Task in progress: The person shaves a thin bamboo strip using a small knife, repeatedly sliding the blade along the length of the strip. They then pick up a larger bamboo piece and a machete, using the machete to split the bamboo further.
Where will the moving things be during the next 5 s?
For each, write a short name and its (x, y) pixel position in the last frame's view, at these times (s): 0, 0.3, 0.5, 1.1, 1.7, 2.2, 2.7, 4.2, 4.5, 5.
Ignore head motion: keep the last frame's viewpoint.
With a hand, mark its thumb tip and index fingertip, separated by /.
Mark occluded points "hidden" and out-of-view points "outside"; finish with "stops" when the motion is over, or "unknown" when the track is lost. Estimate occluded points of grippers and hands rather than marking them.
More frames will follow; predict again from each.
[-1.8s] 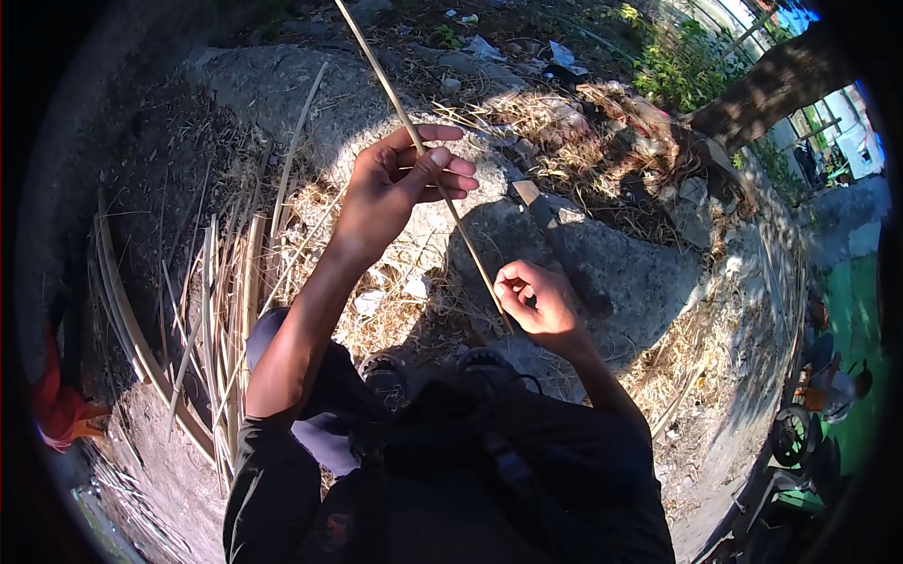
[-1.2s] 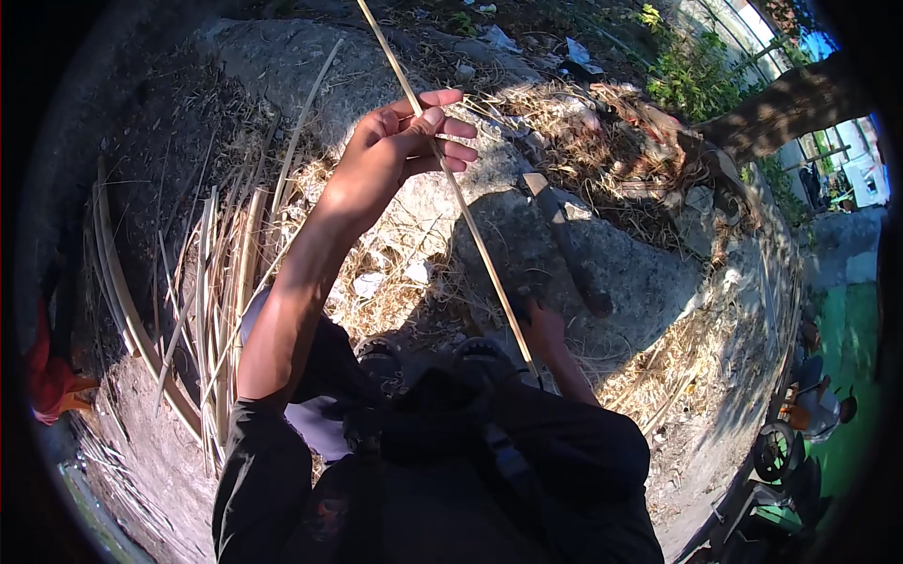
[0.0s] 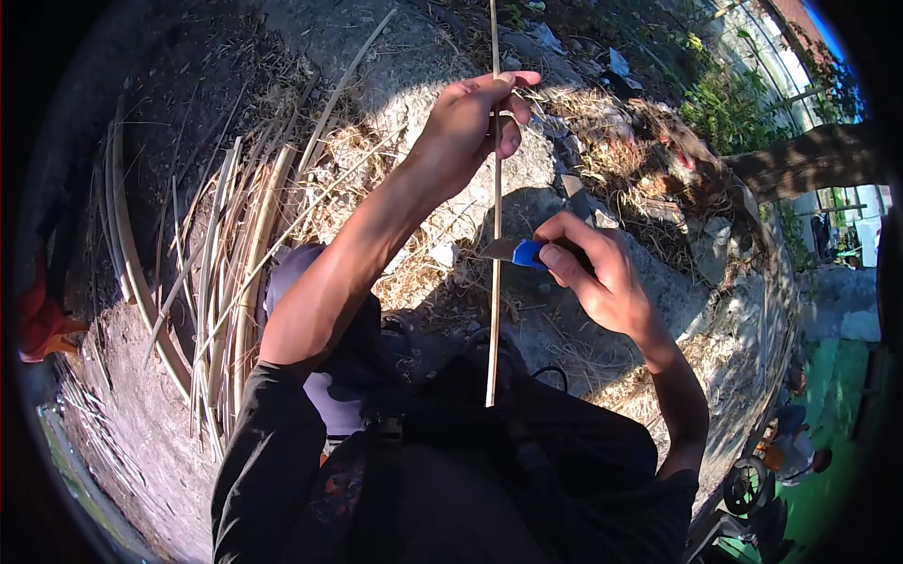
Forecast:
thin bamboo strip: (498, 197) (491, 184) (474, 181) (440, 175) (438, 152) (585, 154) (626, 163) (602, 168) (594, 164) (578, 156)
blue utility knife: (536, 255) (520, 225) (507, 236) (485, 330) (596, 232) (661, 164) (692, 172) (643, 176) (603, 209) (556, 246)
left hand: (513, 80)/(539, 83) (491, 51)/(527, 57) (469, 40)/(513, 45) (428, 33)/(467, 31) (455, 34)/(496, 41) (561, 124)/(607, 194) (540, 264)/(539, 289) (514, 282)/(506, 321) (516, 261)/(525, 293) (504, 264)/(505, 298)
right hand: (543, 252)/(541, 243) (524, 222)/(521, 217) (508, 235)/(505, 222) (489, 328)/(480, 313) (578, 252)/(586, 244) (632, 137)/(611, 121) (657, 142)/(645, 127) (633, 188)/(647, 158) (591, 226)/(607, 192) (549, 264)/(558, 224)

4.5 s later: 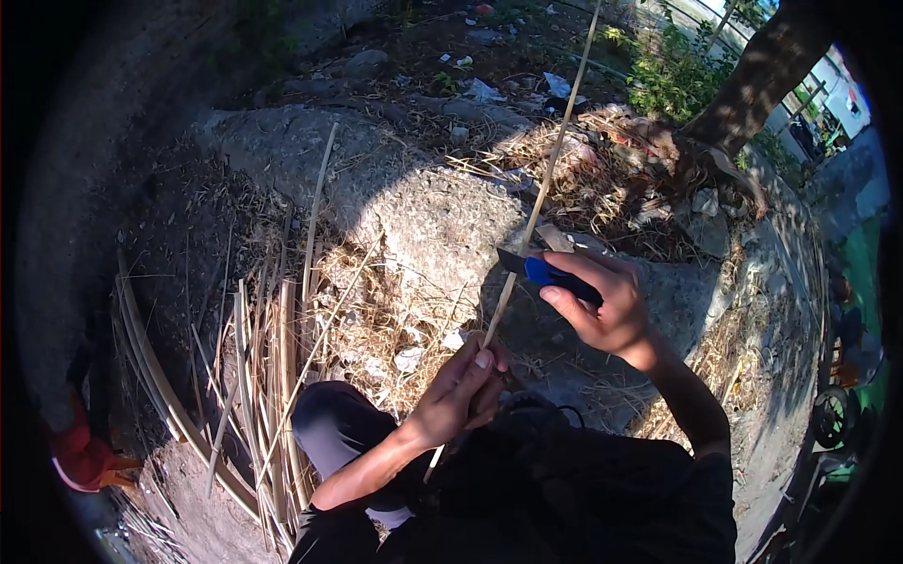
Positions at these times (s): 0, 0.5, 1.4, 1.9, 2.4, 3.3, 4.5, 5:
thin bamboo strip: (529, 233) (513, 231) (509, 239) (514, 237) (533, 242) (510, 233) (470, 252) (479, 250)
blue utility knife: (547, 275) (517, 325) (512, 335) (574, 238) (560, 250) (536, 271) (479, 343) (503, 291)
left hand: (486, 350)/(508, 371) (478, 355)/(493, 381) (474, 349)/(488, 381) (479, 352)/(489, 385) (501, 353)/(506, 357) (486, 350)/(493, 370) (454, 369)/(459, 386) (447, 403)/(438, 404)
right hand: (544, 293)/(548, 256) (519, 341)/(512, 305) (515, 350)/(510, 315) (574, 241)/(575, 221) (517, 283)/(514, 262) (531, 278)/(539, 263) (479, 357)/(480, 327) (499, 305)/(502, 278)

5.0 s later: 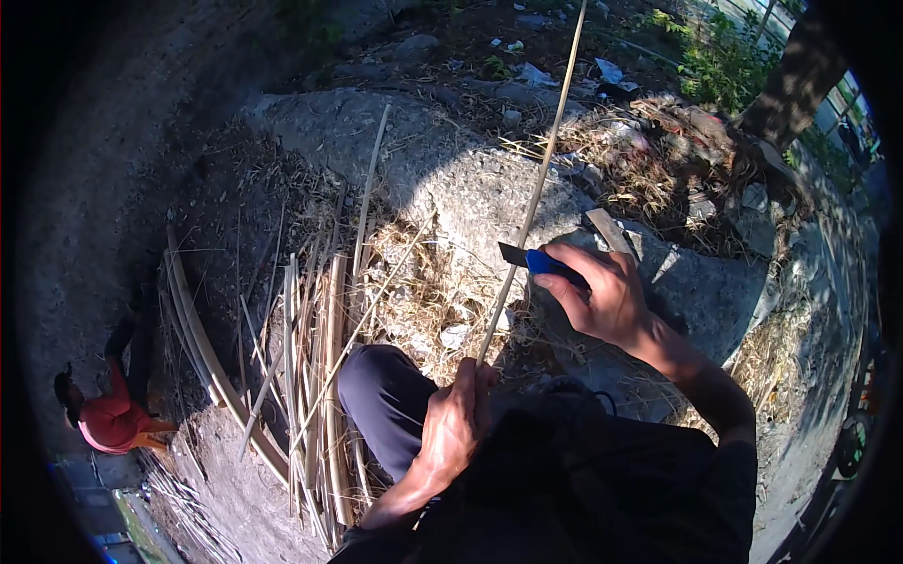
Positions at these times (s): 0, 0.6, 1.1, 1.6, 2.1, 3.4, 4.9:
thin bamboo strip: (526, 226) (540, 222) (550, 240) (525, 242) (537, 254) (521, 267) (501, 255)
blue utility knife: (547, 265) (614, 189) (596, 197) (521, 339) (553, 302) (518, 368) (509, 331)
left hand: (486, 374)/(477, 375) (476, 407)/(471, 394) (480, 386)/(488, 392) (483, 374)/(495, 398) (491, 374)/(515, 397) (491, 383)/(502, 416) (475, 366)/(489, 384)
right hand: (542, 278)/(546, 252) (594, 185)/(582, 183) (575, 208)/(556, 215) (517, 353)/(526, 329) (514, 333)/(522, 311) (516, 380)/(520, 352) (513, 346)/(516, 325)

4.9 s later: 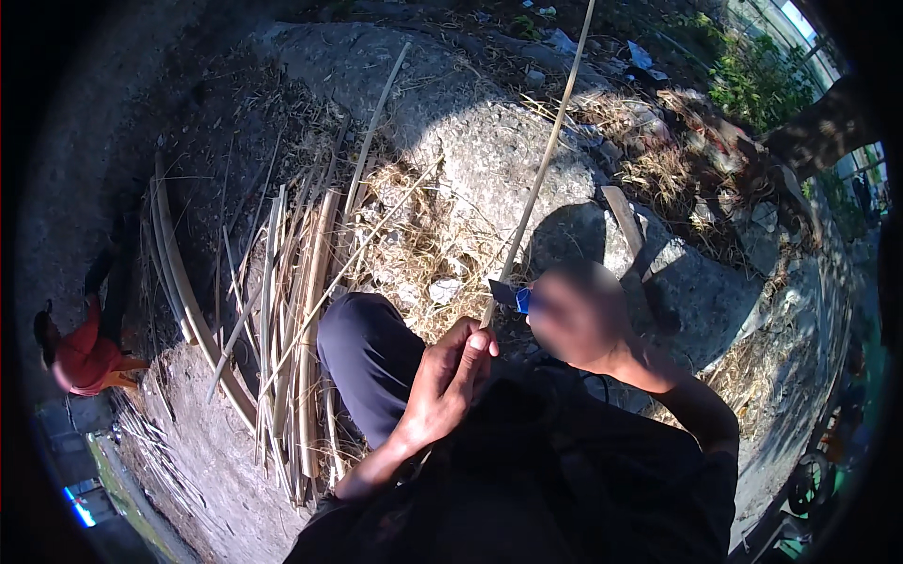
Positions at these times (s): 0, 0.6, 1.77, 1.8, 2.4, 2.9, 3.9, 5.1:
thin bamboo strip: (528, 214) (540, 200) (605, 182) (607, 182) (626, 183) (645, 198) (564, 191) (584, 195)
blue utility knife: (525, 300) (530, 299) (657, 183) (661, 182) (673, 199) (704, 187) (556, 295) (611, 212)
left hand: (482, 333)/(492, 355) (480, 341)/(481, 355) (472, 368)/(463, 363) (478, 361)/(469, 360) (528, 339)/(523, 338) (513, 358)/(503, 346) (503, 340)/(498, 331) (483, 374)/(475, 370)
right hand: (527, 317)/(533, 294) (523, 313)/(532, 289) (619, 178)/(613, 172) (619, 178)/(613, 172) (630, 200)/(630, 181) (673, 189)/(666, 167) (549, 311)/(559, 281) (608, 222)/(612, 202)

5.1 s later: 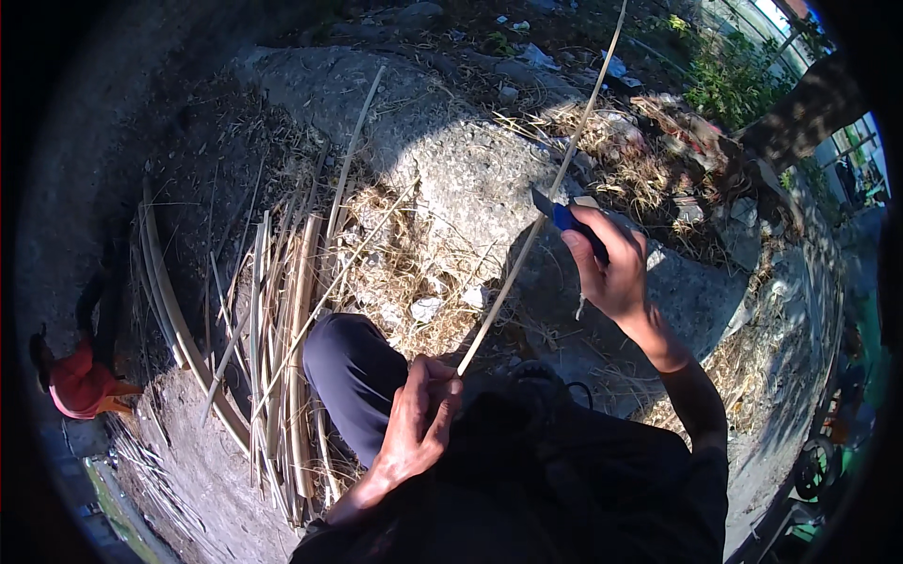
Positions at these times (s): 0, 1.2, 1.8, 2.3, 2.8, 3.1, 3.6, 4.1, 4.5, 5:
thin bamboo strip: (545, 209) (533, 225) (550, 214) (572, 235) (546, 227) (522, 202) (521, 227) (509, 219) (565, 232) (551, 239)
blue utility knife: (570, 223) (575, 213) (596, 212) (631, 209) (572, 244) (518, 286) (536, 271) (527, 254) (645, 135) (595, 199)
left hand: (456, 385)/(448, 382) (445, 398)/(434, 386) (465, 361)/(453, 344) (521, 332)/(517, 316) (511, 302)/(519, 321) (485, 292)/(490, 311) (488, 309)/(488, 325) (476, 311)/(476, 313) (489, 348)/(496, 340) (496, 326)/(511, 349)
right hand: (568, 232)/(572, 213) (571, 219)/(576, 204) (564, 214)/(557, 204) (591, 203)/(600, 198) (566, 255)/(572, 237) (521, 302)/(528, 280) (531, 284)/(537, 263) (527, 262)/(531, 242) (647, 145)/(648, 147) (562, 224)/(545, 207)

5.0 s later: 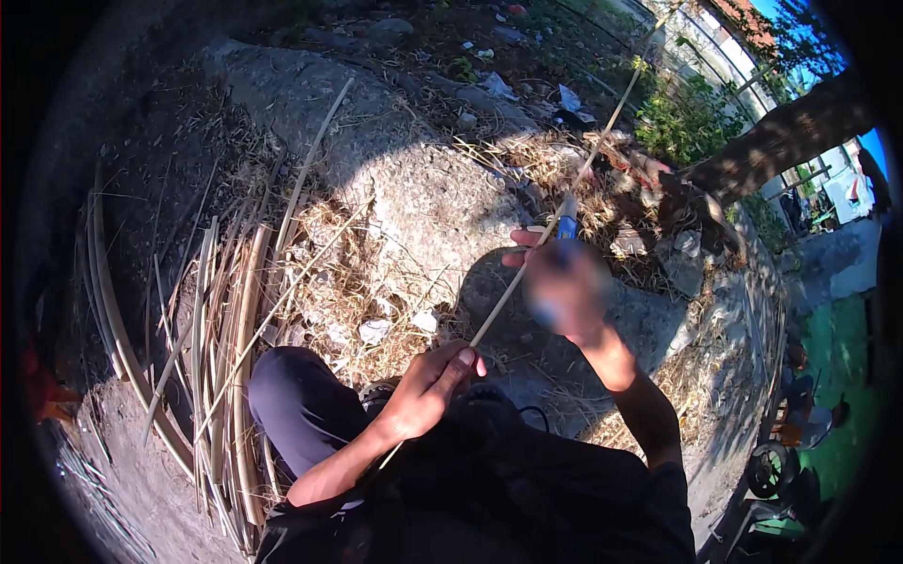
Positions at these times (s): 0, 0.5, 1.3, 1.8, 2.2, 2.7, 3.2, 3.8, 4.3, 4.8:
thin bamboo strip: (523, 268) (531, 279) (505, 277) (507, 281) (530, 270) (546, 284) (511, 292) (483, 298) (488, 301) (510, 289)
blue utility knife: (566, 233) (578, 254) (525, 304) (509, 324) (590, 225) (613, 228) (555, 262) (508, 307) (542, 280) (591, 229)
left hand: (469, 350)/(481, 373) (481, 353)/(499, 359) (475, 341)/(485, 351) (477, 339)/(484, 354) (473, 357)/(471, 361) (468, 381)/(470, 378) (477, 360)/(469, 343) (461, 338)/(454, 340) (464, 341)/(462, 344) (473, 363)/(470, 372)
right hand: (535, 254)/(517, 238) (531, 274)/(524, 249) (521, 314)/(527, 290) (504, 332)/(506, 311) (587, 226)/(588, 217) (599, 219)/(586, 211) (518, 269)/(513, 261) (504, 319)/(510, 300) (515, 289)/(515, 271) (573, 230)/(559, 217)

